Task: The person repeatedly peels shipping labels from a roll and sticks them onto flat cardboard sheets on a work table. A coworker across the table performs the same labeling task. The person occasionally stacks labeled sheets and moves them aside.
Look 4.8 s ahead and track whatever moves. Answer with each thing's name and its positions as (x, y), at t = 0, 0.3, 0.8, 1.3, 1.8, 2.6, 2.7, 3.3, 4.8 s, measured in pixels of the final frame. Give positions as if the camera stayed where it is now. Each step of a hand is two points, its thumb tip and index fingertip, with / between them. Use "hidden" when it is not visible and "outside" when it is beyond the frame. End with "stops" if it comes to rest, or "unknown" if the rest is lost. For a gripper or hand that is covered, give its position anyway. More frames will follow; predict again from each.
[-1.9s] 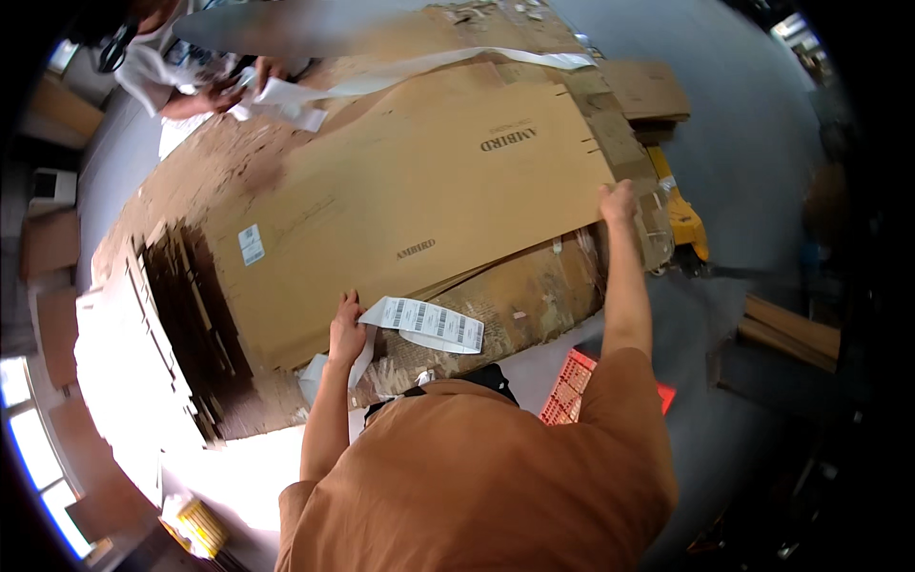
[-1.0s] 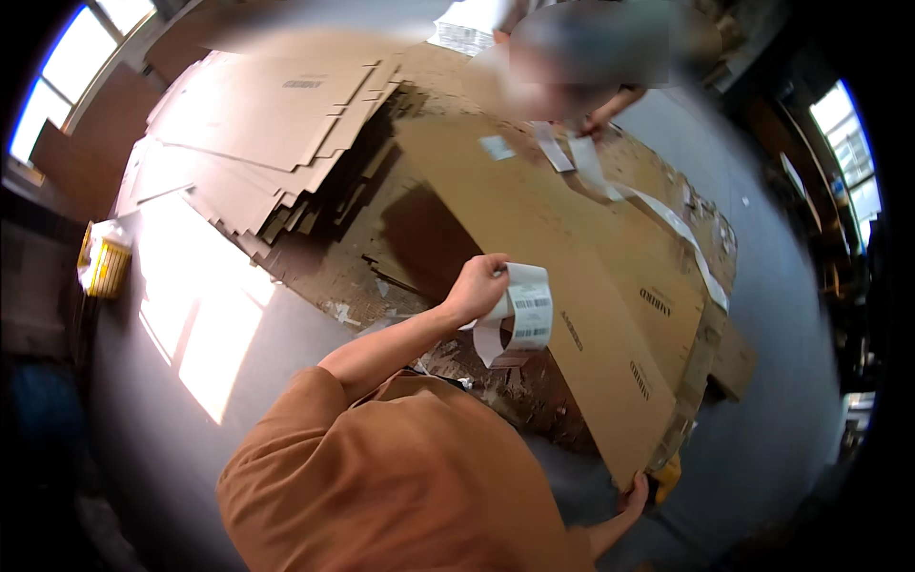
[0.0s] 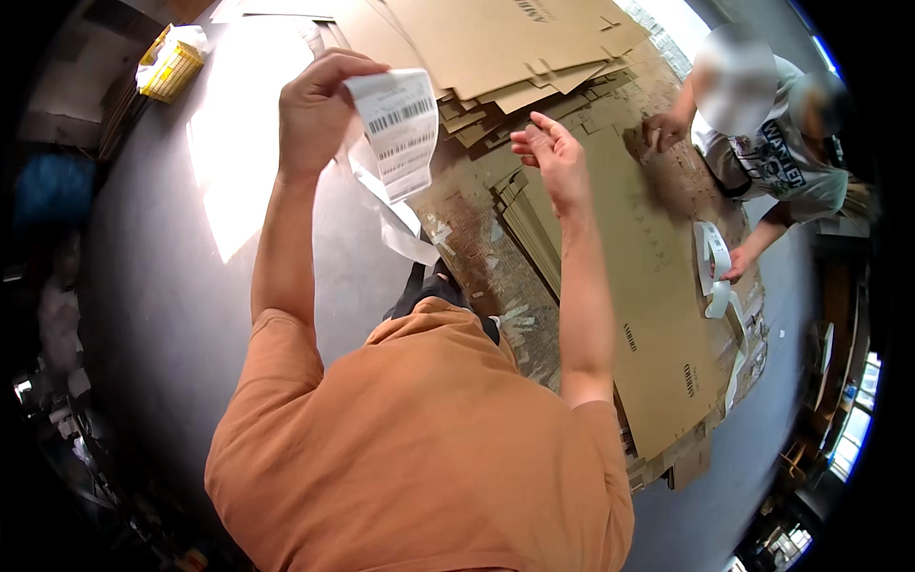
white strip of barcode labels: (393, 143) (511, 192) (547, 249) (559, 241) (567, 253) (555, 218) (555, 218) (556, 217) (566, 229)
white barcode label: (389, 100) (532, 158) (578, 223) (597, 219) (582, 218) (570, 226) (569, 227) (565, 229) (596, 176)
left hand: (364, 85)/(386, 72) (523, 141)/(537, 134) (572, 212)/(567, 205) (552, 206)/(547, 199) stops
right hand: (528, 127)/(531, 117) (558, 165)/(568, 136) (602, 230)/(604, 230) (614, 224)/(609, 227) (598, 221)/(595, 224) (587, 228)/(580, 233) (586, 229)/(580, 232) (581, 231)/(576, 234) (608, 179)/(606, 184)

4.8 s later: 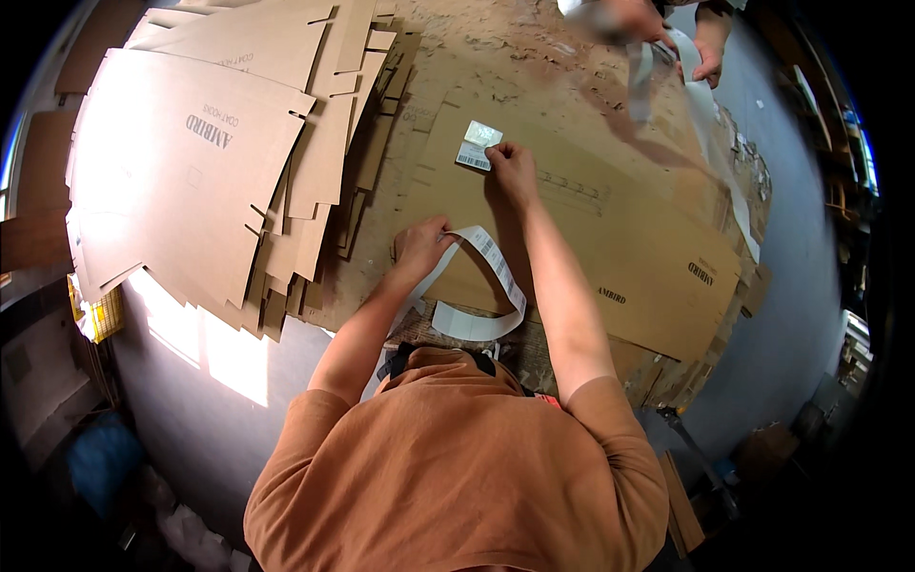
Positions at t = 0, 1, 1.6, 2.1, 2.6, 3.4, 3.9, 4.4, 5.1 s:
flat AMBIRD cardboard sheet: (583, 240) (583, 240) (618, 252) (608, 244) (633, 293) (276, 189) (154, 193) stops
white strip of barcode labels: (480, 246) (502, 225) (523, 309) (528, 315) (527, 334) (338, 403) (341, 384) (457, 353) (482, 278)
white barcode label: (473, 156) (477, 157) (471, 152) (463, 148) (490, 174) hidden hidden hidden hidden
white barcode label: hidden hidden hidden hidden hidden (299, 420) (308, 423) (481, 375) (512, 246)
left hand: (455, 236)/(445, 231) (475, 187)/(471, 174) (504, 281)/(503, 275) (510, 298)/(507, 293) (524, 302)/(538, 298) (260, 395)/(244, 387) (299, 372)/(295, 368) (466, 294)/(469, 284) (458, 247)/(446, 244)
right hand: (488, 150)/(491, 153) (489, 149)/(506, 158) (674, 328)/(687, 331) (691, 333)/(701, 341) (737, 374)/(728, 373) (504, 280)/(506, 254) (330, 283)/(323, 271) (501, 324)/(502, 283) (527, 224)/(527, 222)

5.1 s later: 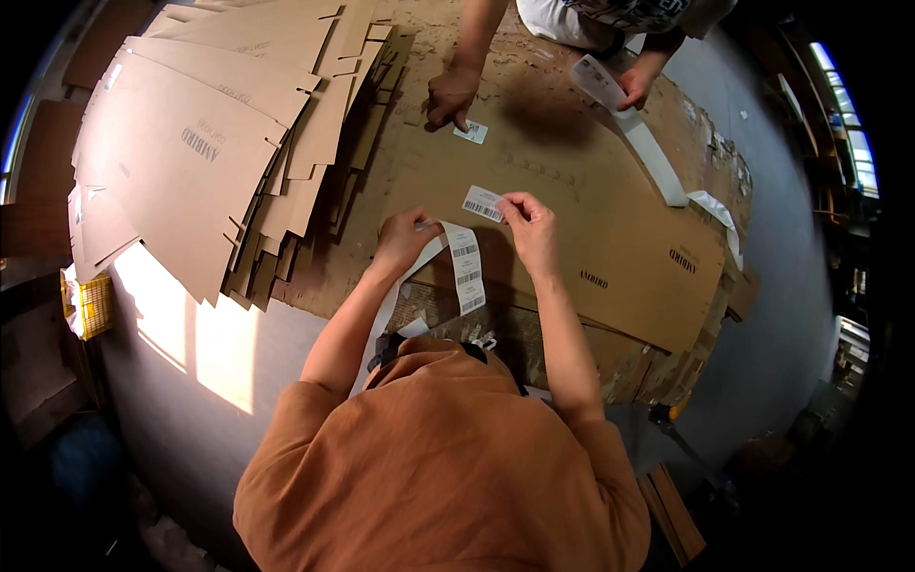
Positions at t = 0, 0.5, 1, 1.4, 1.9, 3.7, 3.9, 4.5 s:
white strip of barcode labels: (462, 257) (459, 249) (460, 247) (461, 248) (450, 288) (474, 328) (471, 312) (459, 275)
white barcode label: (483, 204) (460, 151) (460, 147) (460, 149) (460, 149) (460, 149) (460, 149) hidden
white barcode label: hidden hidden hidden hidden (450, 272) (533, 296) (515, 244) (457, 159)
left hand: (440, 227)/(429, 226) (436, 237)/(425, 234) (437, 235)/(426, 232) (438, 236)/(426, 233) (419, 249)/(423, 229) (459, 306)/(457, 295) (455, 290)/(454, 282) (442, 253)/(442, 245)
right hand: (502, 202)/(502, 201) (474, 154)/(476, 158) (473, 152)/(477, 155) (484, 154)/(516, 146) (465, 271)/(465, 237) (549, 285)/(545, 285) (530, 240)/(526, 243) (471, 157)/(472, 160)

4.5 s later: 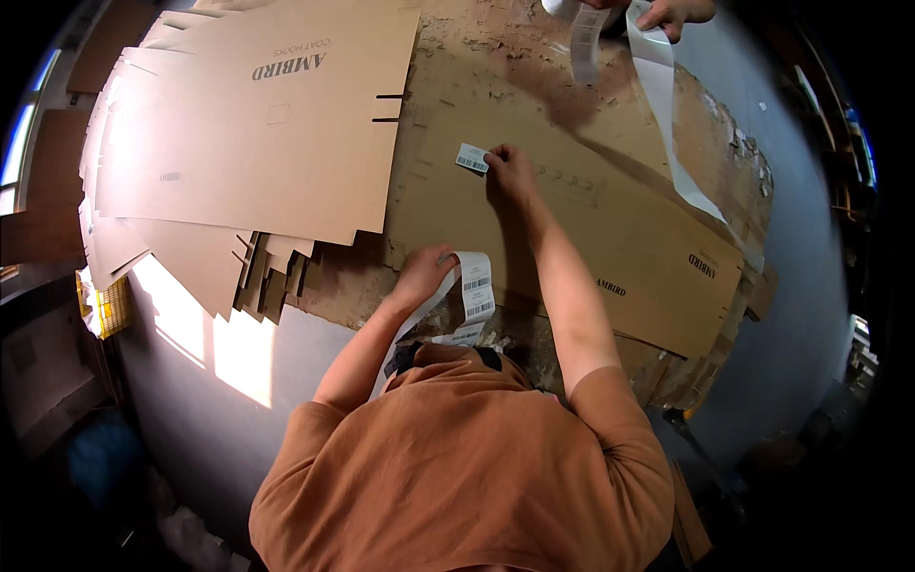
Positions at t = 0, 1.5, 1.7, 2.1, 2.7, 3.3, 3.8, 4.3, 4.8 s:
flat AMBIRD cardboard sheet: (579, 233) (583, 236) (626, 253) (610, 243) (610, 238) (623, 276) (522, 161) (190, 98) (199, 147)
white strip of barcode labels: (475, 282) (432, 271) (503, 308) (493, 309) (498, 311) (516, 314) (430, 307) (284, 394) (331, 382)
white barcode label: (473, 159) (481, 160) (481, 160) (481, 160) (482, 164) (524, 193) outside hidden hidden
left hand: (457, 259)/(457, 250) (419, 256)/(427, 251) (491, 289)/(497, 282) (498, 298)/(494, 292) (508, 300)/(501, 295) (513, 295)/(525, 288) (386, 287)/(406, 269) (257, 388)/(255, 384) (296, 359)/(294, 349)
right hand: (488, 156)/(489, 159) (602, 260)/(624, 251) (678, 330)/(691, 335) (693, 334)/(702, 338) (707, 339)/(709, 342) (737, 390)/(730, 392) (650, 369)/(649, 354) (381, 195)/(377, 191) (342, 293)/(340, 261)

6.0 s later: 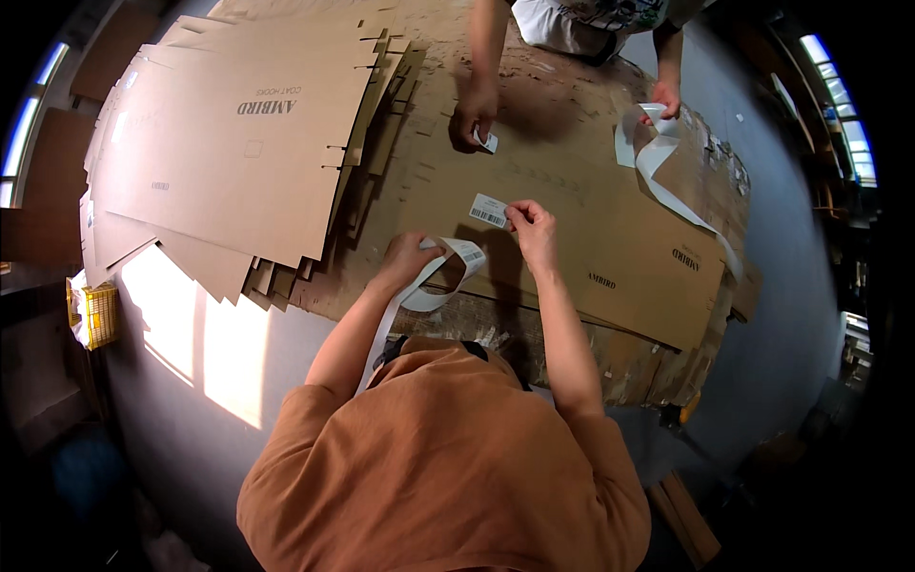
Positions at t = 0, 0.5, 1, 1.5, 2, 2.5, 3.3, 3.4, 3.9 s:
white strip of barcode labels: (457, 260) (456, 262) (455, 262) (456, 261) (450, 267) (469, 311) (492, 343) (489, 334) (469, 289)
white barcode label: (489, 210) (478, 184) (473, 173) (471, 172) (479, 166) (479, 166) (479, 166) (479, 166) hidden
white barcode label: hidden hidden hidden hidden hidden (479, 327) (520, 328) (522, 318) (505, 184)
left hand: (443, 251)/(437, 242) (442, 254)/(434, 246) (443, 253)/(433, 250) (443, 253)/(432, 250) (437, 253)/(437, 246) (464, 289)/(466, 273) (503, 314)/(499, 302) (496, 307)/(493, 296) (465, 274)/(462, 267)
right hand: (509, 210)/(507, 211) (496, 176)/(495, 178) (490, 165)/(491, 167) (485, 163)/(490, 164) (488, 193)/(494, 189) (492, 306)/(491, 279) (541, 315)/(542, 310) (544, 307)/(546, 304) (520, 186)/(519, 189)

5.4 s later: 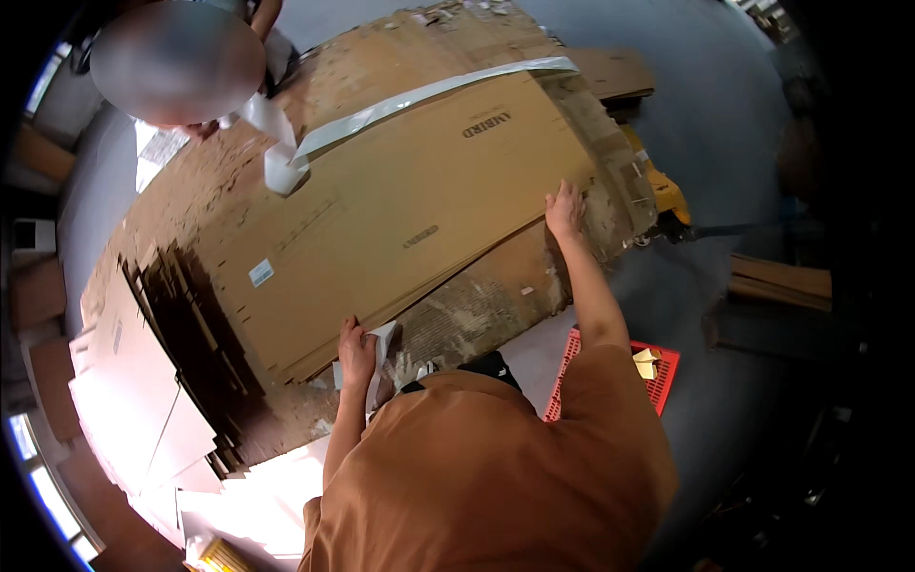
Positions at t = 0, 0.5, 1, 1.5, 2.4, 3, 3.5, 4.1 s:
flat AMBIRD cardboard sheet: (400, 214) (397, 213) (399, 206) (395, 206) (386, 204) (384, 205) (343, 193) (126, 369)
white strip of barcode labels: (377, 355) (381, 359) (372, 362) (375, 338) (375, 326) (371, 325) (347, 320) (229, 506)
white barcode label: (262, 273) (262, 273) (256, 289) (257, 272) (258, 275) (255, 278) (182, 210) hidden
left hand: (370, 337)/(364, 331) (375, 335)/(367, 334) (363, 335)/(358, 333) (356, 325)/(356, 320) (347, 307)/(351, 302) (341, 307)/(343, 301) (308, 318)/(315, 306) (231, 519)/(206, 512)
right hand: (548, 198)/(560, 181) (571, 174)/(586, 164) (575, 151)/(581, 152) (588, 150)/(589, 151) (592, 141)/(593, 148) (592, 140)/(593, 143) (621, 183)/(614, 185) (218, 317)/(218, 306)

